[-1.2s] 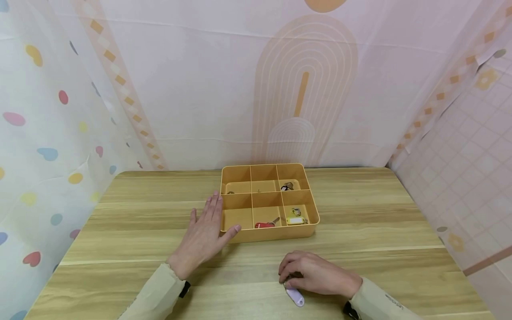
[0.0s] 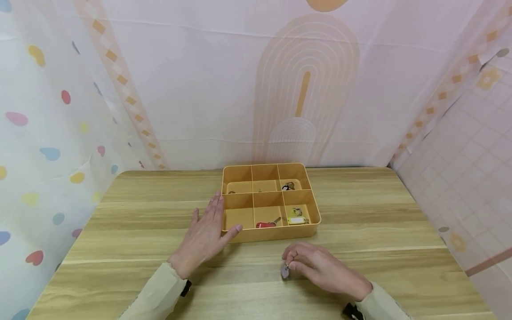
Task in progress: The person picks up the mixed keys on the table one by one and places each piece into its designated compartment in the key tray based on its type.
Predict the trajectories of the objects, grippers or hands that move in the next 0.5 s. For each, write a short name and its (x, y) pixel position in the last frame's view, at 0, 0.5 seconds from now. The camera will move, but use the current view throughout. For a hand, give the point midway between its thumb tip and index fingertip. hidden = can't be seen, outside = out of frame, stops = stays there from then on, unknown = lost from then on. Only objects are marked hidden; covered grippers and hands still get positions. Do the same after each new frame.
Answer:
key with lavender tag: (286, 269) (281, 251)
right hand: (276, 264) (271, 246)

